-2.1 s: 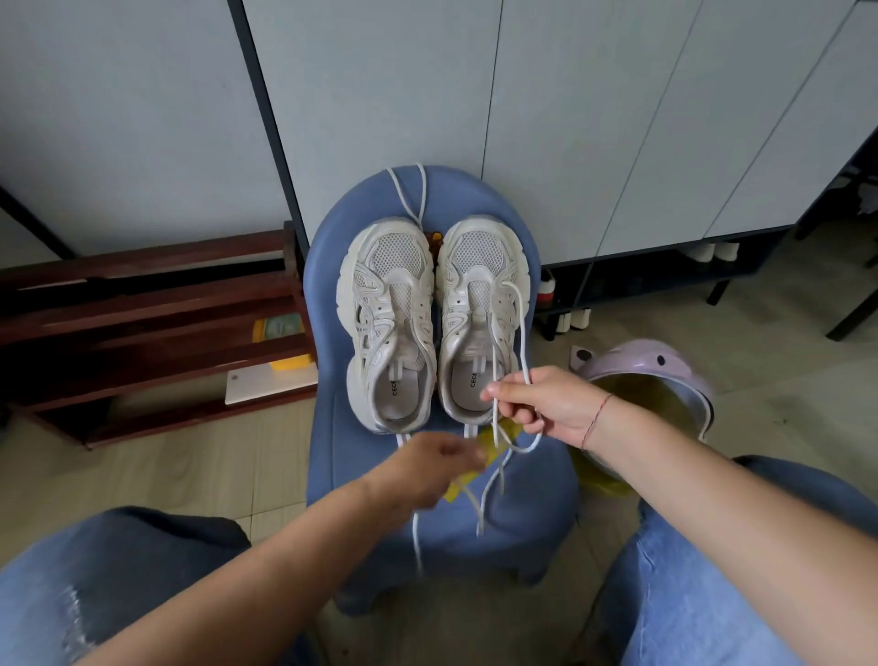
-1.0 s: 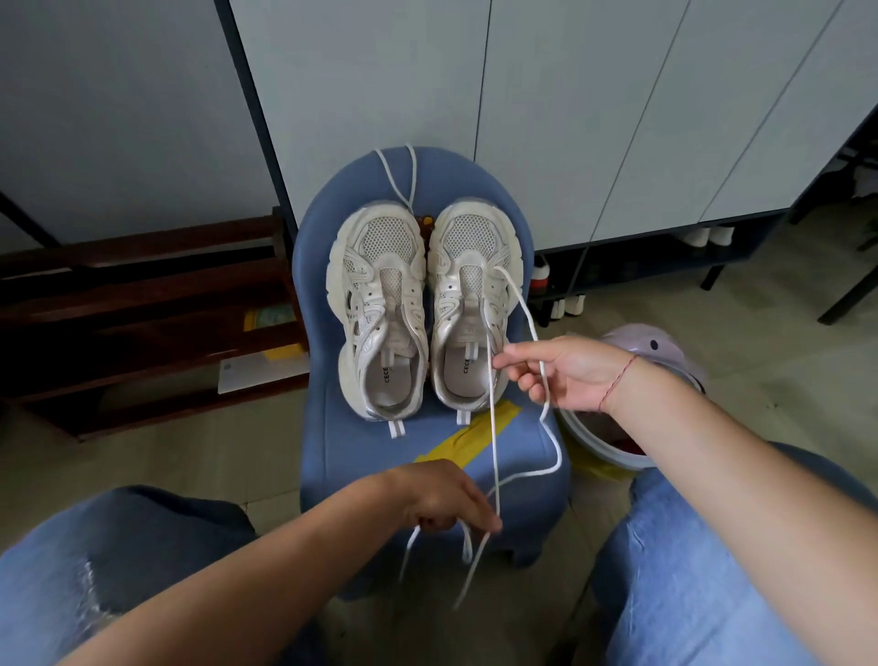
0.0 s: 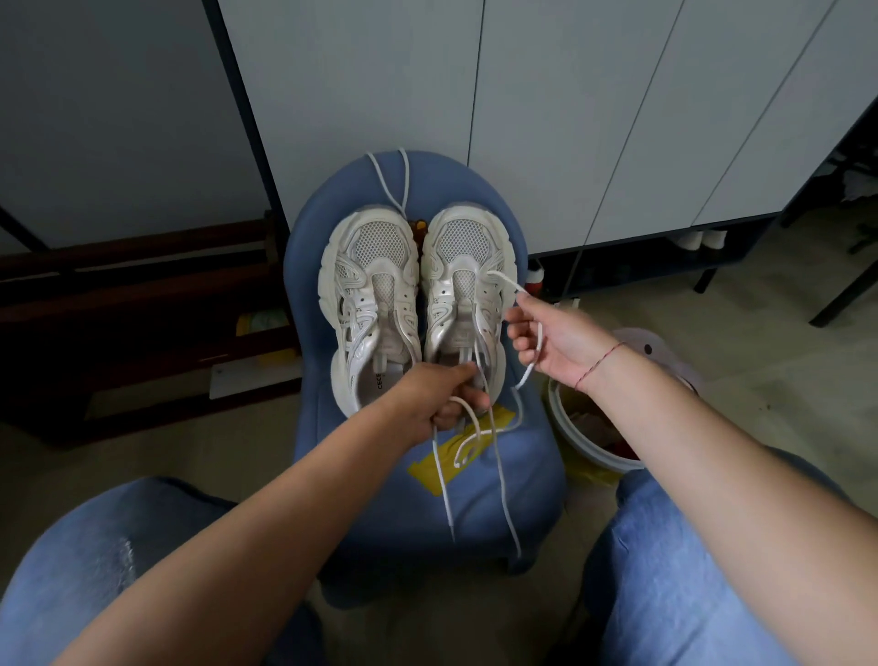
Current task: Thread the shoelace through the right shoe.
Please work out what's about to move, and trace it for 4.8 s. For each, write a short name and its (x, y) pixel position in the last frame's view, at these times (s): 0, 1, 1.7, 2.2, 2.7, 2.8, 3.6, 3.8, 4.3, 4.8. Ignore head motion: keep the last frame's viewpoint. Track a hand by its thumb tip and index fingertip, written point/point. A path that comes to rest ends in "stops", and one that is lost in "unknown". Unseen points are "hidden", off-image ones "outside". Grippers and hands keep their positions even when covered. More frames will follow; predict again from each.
white shoelace: (499, 384) (496, 387) (499, 381) (499, 388) (499, 385) (499, 385) (482, 359) (479, 336) (478, 329) (484, 327)
left hand: (471, 365)/(478, 383) (484, 504)/(481, 507) (462, 499)/(464, 507) (474, 462)/(482, 472) (490, 424)/(497, 432) (489, 440)/(495, 449) (475, 361)/(494, 377) (445, 339)/(469, 360) (446, 344)/(463, 371) (448, 347)/(465, 377)
right hand: (514, 293)/(507, 318) (486, 282)/(492, 297) (513, 264)/(478, 277) (505, 273)/(478, 286) (500, 276)/(475, 291) (501, 277)/(474, 291) (505, 279)/(484, 287) (520, 272)/(497, 299) (536, 273)/(521, 275) (536, 274)/(521, 278)

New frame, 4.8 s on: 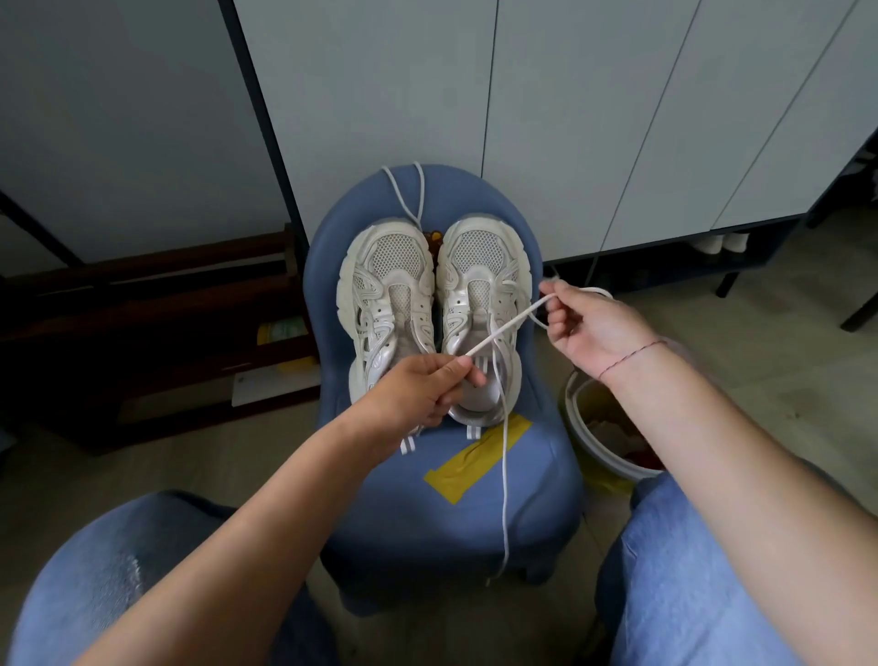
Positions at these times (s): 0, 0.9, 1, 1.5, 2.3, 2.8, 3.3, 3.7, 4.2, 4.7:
white shoelace: (499, 336) (498, 313) (495, 310) (489, 315) stops
left hand: (464, 357)/(481, 387) (434, 241)/(440, 255) (435, 256)/(440, 257) (440, 272)/(445, 260) (441, 273)/(446, 264) (445, 269)/(450, 243) (447, 269)/(453, 262) (449, 271)/(454, 259) (451, 280)/(448, 266) (476, 284)/(447, 297)
right hand: (551, 283)/(536, 287) (476, 287)/(463, 294) (470, 288)/(459, 299) (479, 296)/(461, 287) (481, 296)/(462, 288) (476, 296)/(460, 290) (476, 296)/(461, 290) (477, 295)/(461, 288) (481, 292)/(463, 286) (479, 282)/(464, 292)

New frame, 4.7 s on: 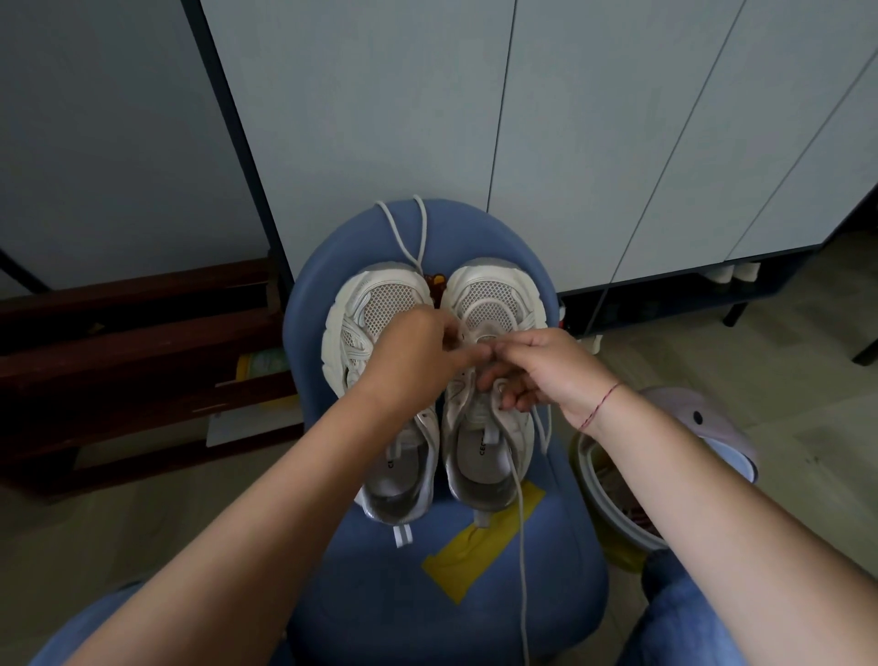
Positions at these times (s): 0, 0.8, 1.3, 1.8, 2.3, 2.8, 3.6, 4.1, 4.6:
white shoelace: (503, 382) (500, 387) (492, 379) (489, 385) (502, 399) (498, 400) (493, 398) (494, 402) (482, 428)
left hand: (487, 343)/(452, 357) (446, 370)/(457, 330) (441, 372)/(454, 334) (448, 368)/(457, 332) (464, 368)/(462, 367) (448, 371)/(440, 387) (458, 369)/(451, 376) stops
right hand: (490, 339)/(472, 350) (492, 347)/(473, 347) (470, 348)/(465, 358) (466, 440)/(481, 458) (462, 635)/(468, 662) (489, 470)/(486, 484) (452, 441)/(459, 468) (449, 476)/(450, 498) outside

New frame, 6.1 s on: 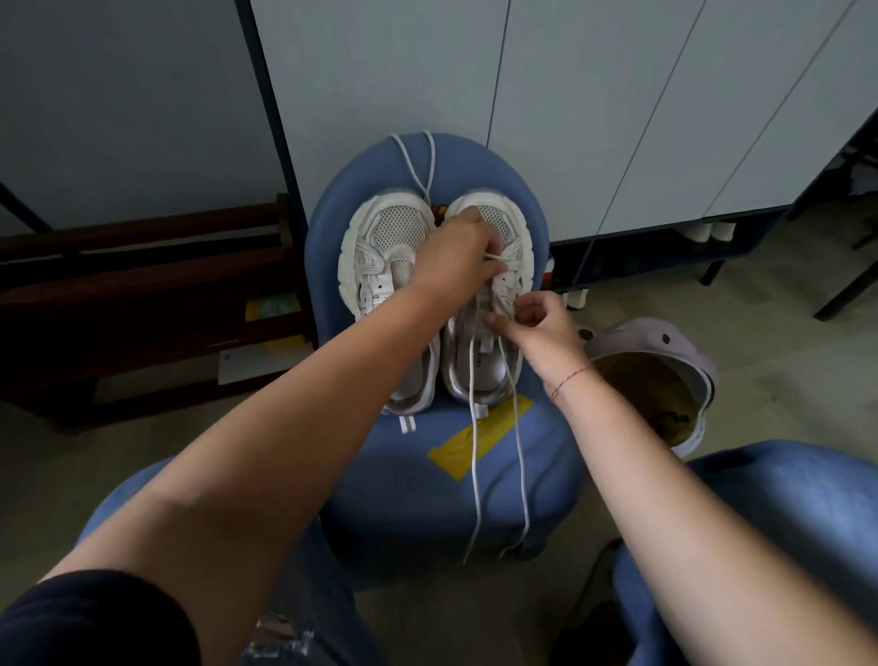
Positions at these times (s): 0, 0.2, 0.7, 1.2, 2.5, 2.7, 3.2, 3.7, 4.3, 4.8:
white shoelace: (487, 343) (487, 336) (487, 335) (489, 335) (484, 351) (490, 353) (493, 372) (495, 372) (503, 348) (488, 269)
left hand: (503, 260)/(492, 246) (500, 251)/(492, 255) (504, 236)/(484, 241) (493, 244)/(477, 252) (505, 204)/(490, 215) (473, 223)/(477, 233) (479, 338)/(487, 345) (484, 337)/(521, 353) (467, 302)/(480, 311) (364, 249)/(369, 252)
right hand: (485, 313)/(515, 301) (487, 311)/(512, 302) (488, 311)/(512, 306) (486, 310)/(512, 306) (470, 442)/(484, 469) (510, 378)/(524, 399) (505, 390)/(510, 407) (485, 417)/(473, 425) (540, 412)/(517, 412) (664, 332)/(641, 335)

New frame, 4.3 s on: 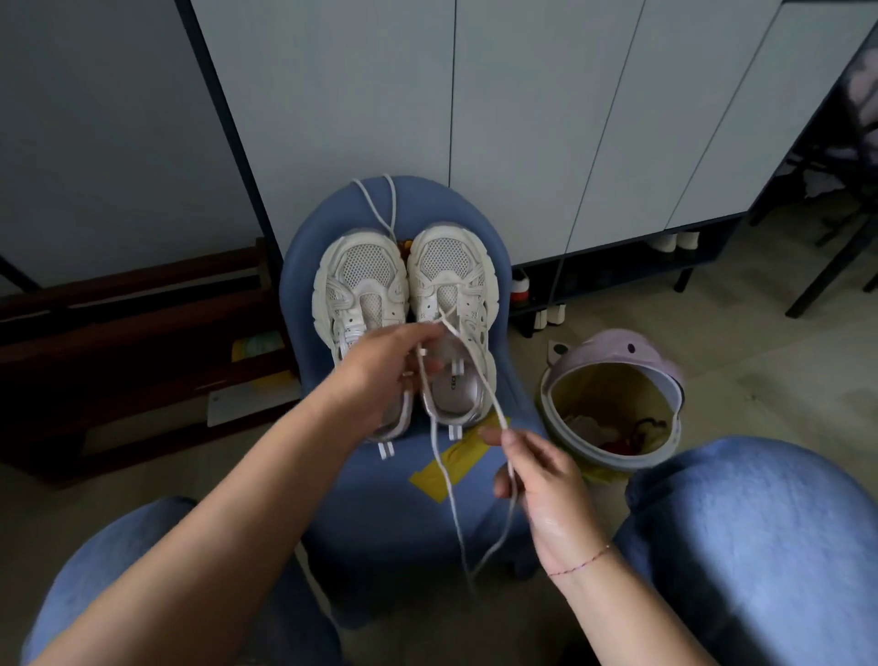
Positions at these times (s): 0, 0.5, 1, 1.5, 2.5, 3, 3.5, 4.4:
white shoelace: (466, 371) (448, 298) (452, 295) (424, 289) stops
left hand: (429, 330)/(443, 337) (333, 288)/(339, 290) (506, 378)/(521, 398) (466, 347)/(471, 365) (467, 341)/(484, 344) (463, 337)/(457, 342) (445, 303)/(452, 299) (454, 317)/(476, 302)
right hand: (505, 429)/(484, 430) (612, 344)/(590, 349) (558, 287)/(541, 287) (461, 338)/(452, 326) (457, 336)/(463, 349) (460, 337)/(450, 338) (481, 301)/(481, 300) (477, 296)/(476, 296)

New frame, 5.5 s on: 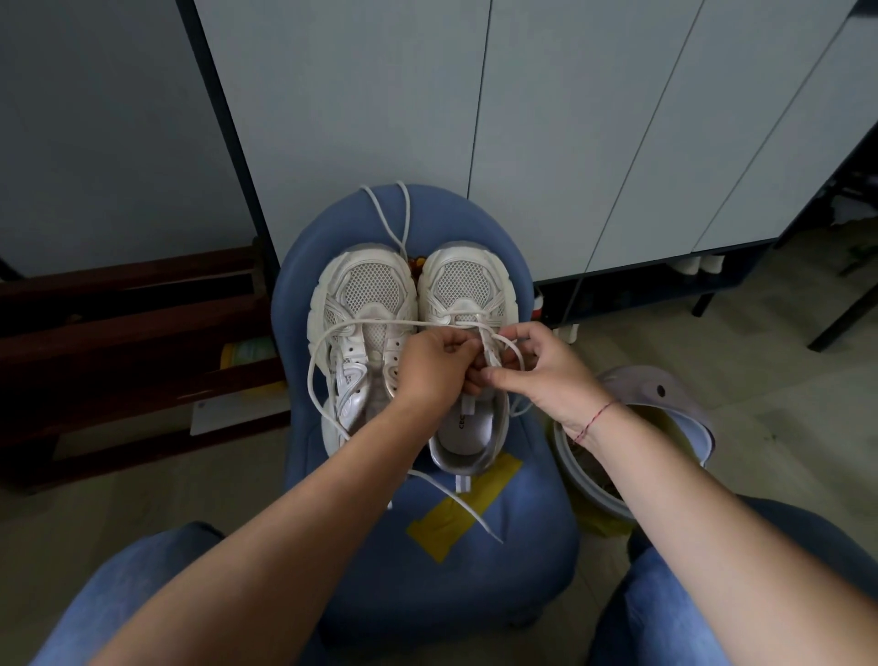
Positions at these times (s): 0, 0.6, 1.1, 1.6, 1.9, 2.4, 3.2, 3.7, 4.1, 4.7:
white shoelace: (436, 324) (438, 330) (443, 331) (443, 330) (444, 333) (451, 332) (459, 332) stops
left hand: (472, 343)/(485, 351) (468, 447)/(469, 462) (484, 405)/(495, 420) (495, 399)/(497, 408) (530, 473)/(527, 477) (513, 409)/(530, 434) (535, 445)/(544, 462) (492, 405)/(531, 430) (545, 510)/(560, 535) (502, 432)/(527, 451)
right hand: (479, 371)/(494, 335) (484, 370)/(506, 341) (484, 369)/(498, 379) (480, 370)/(494, 378) (481, 372)/(500, 383) stops

